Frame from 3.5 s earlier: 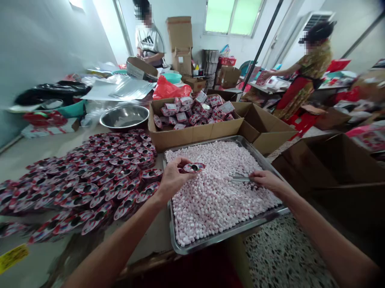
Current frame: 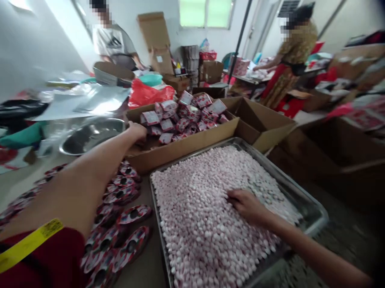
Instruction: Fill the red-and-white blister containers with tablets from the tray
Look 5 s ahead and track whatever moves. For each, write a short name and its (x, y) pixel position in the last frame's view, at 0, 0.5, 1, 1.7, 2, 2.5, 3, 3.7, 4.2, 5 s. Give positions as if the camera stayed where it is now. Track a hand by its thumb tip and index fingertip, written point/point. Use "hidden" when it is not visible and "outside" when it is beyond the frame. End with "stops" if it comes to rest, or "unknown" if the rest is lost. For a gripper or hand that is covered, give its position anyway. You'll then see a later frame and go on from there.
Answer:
narrow metal scoop: hidden (239, 198) (246, 198) (230, 194) (224, 192) (214, 190) (215, 194) (255, 200) (279, 199) (230, 204)
red-and-white blister container: hidden (178, 165) (210, 194) (192, 186) (175, 189) (189, 193) (194, 195) (185, 203) (133, 279) (136, 265)
left hand: (154, 136)/(145, 132) (187, 184)/(169, 161) (227, 233)/(218, 200) (204, 212)/(195, 187) (183, 209)/(173, 188) (198, 222)/(188, 197) (204, 225)/(194, 201) (200, 237)/(181, 210) outside (164, 144)/(164, 135)
right hand: (231, 199)/(229, 205) (261, 204)/(263, 207) (269, 196)/(267, 200) unknown

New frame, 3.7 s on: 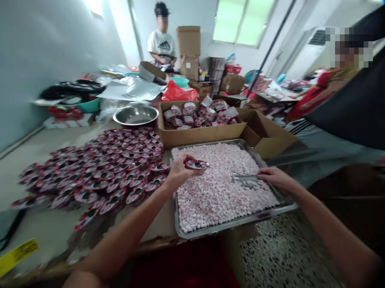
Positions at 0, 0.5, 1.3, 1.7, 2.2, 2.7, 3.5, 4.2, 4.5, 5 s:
narrow metal scoop: (245, 177) (263, 180) (227, 176) (235, 145) (223, 164) (224, 157) (217, 171) (221, 158) (237, 159) (238, 168)
red-and-white blister container: (197, 165) (156, 200) (157, 194) stops
red-and-white blister container: hidden hidden (191, 123) (206, 131) (208, 162) (208, 160) (192, 158) (205, 166) (200, 172) (71, 254)
left hand: (206, 174)/(196, 162) (160, 204)/(150, 199) (187, 128)/(188, 122) (203, 133)/(199, 129) (210, 150)/(205, 160) (212, 168)/(210, 161) (196, 165)/(194, 157) (210, 174)/(205, 166) (205, 178)/(201, 169) (87, 251)/(75, 244)
right hand: (257, 179)/(256, 181) (272, 177)/(274, 180) (236, 174)/(235, 179) (247, 150)/(247, 152) (236, 166)/(234, 168) (232, 156)/(228, 158) (228, 172)/(228, 175) (235, 150)/(230, 153) (251, 154)/(247, 157) (246, 168)/(247, 171)

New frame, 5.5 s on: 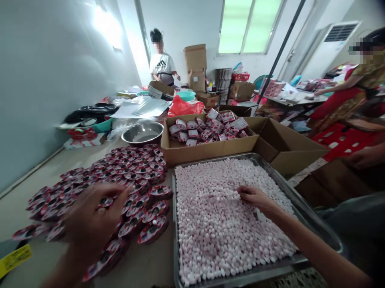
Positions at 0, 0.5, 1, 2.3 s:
narrow metal scoop: (225, 193) (233, 187) (232, 173) (231, 187)
red-and-white blister container: hidden (194, 130) (199, 172) (195, 176)
left hand: (128, 193)/(127, 188) (194, 133)/(192, 131) (201, 163)/(198, 163) (198, 180)/(197, 171)
right hand: (238, 196)/(237, 197) (245, 187)/(246, 194) (249, 177)/(250, 176) (236, 188)/(234, 189)

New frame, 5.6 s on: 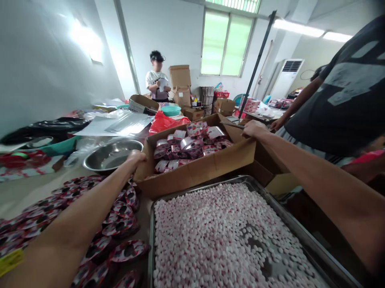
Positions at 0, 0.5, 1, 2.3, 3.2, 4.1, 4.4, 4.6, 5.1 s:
narrow metal scoop: (233, 125) (226, 134) (228, 141) (294, 263) (242, 276) (240, 248) (252, 249) outside (223, 260)
cardboard box of blister containers: (192, 155) (179, 141) (180, 142) (176, 158) stops
red-and-white blister container: hidden hidden hidden hidden outside (203, 246) (202, 256) (182, 248) outside
right hand: (241, 135)/(244, 134) (232, 143)/(232, 142) (237, 154)/(237, 150) outside/(325, 280) outside/(266, 287) (256, 251)/(258, 251) (291, 241)/(281, 242) outside (240, 275)/(239, 267)

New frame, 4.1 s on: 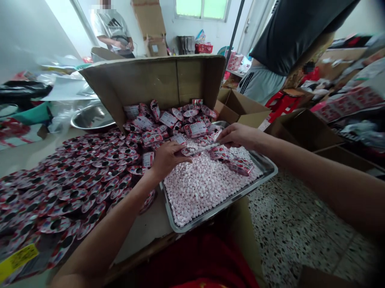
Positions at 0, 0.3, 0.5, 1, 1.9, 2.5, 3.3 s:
narrow metal scoop: (208, 146) (212, 141) (237, 169) (201, 163) (232, 163) (202, 162) (221, 159)
red-and-white blister container: (187, 152) (187, 156) (175, 152) (166, 173) (180, 169) (174, 172) (182, 165)
left hand: (192, 161)/(187, 148) (194, 163)/(188, 155) (182, 159)/(176, 152) (172, 176)/(165, 167) (186, 176)/(180, 166) (182, 178)/(174, 167) (185, 173)/(176, 164)
right hand: (215, 145)/(216, 145) (230, 131)/(225, 133) (252, 165)/(247, 168) (210, 165)/(209, 164) (241, 159)/(240, 163) (218, 162)/(216, 160) (235, 165)/(232, 162)

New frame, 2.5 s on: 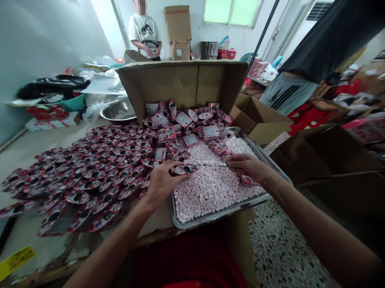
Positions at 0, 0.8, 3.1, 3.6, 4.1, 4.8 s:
narrow metal scoop: (212, 163) (231, 164) (261, 157) (260, 160) (272, 176) (248, 168)
red-and-white blister container: (183, 169) (192, 163) hidden hidden hidden hidden
right hand: (228, 166)/(226, 164) (245, 172)/(243, 169) (269, 170)/(268, 168) (264, 173)/(263, 177) (291, 175)/(288, 178) (236, 177)/(229, 177)

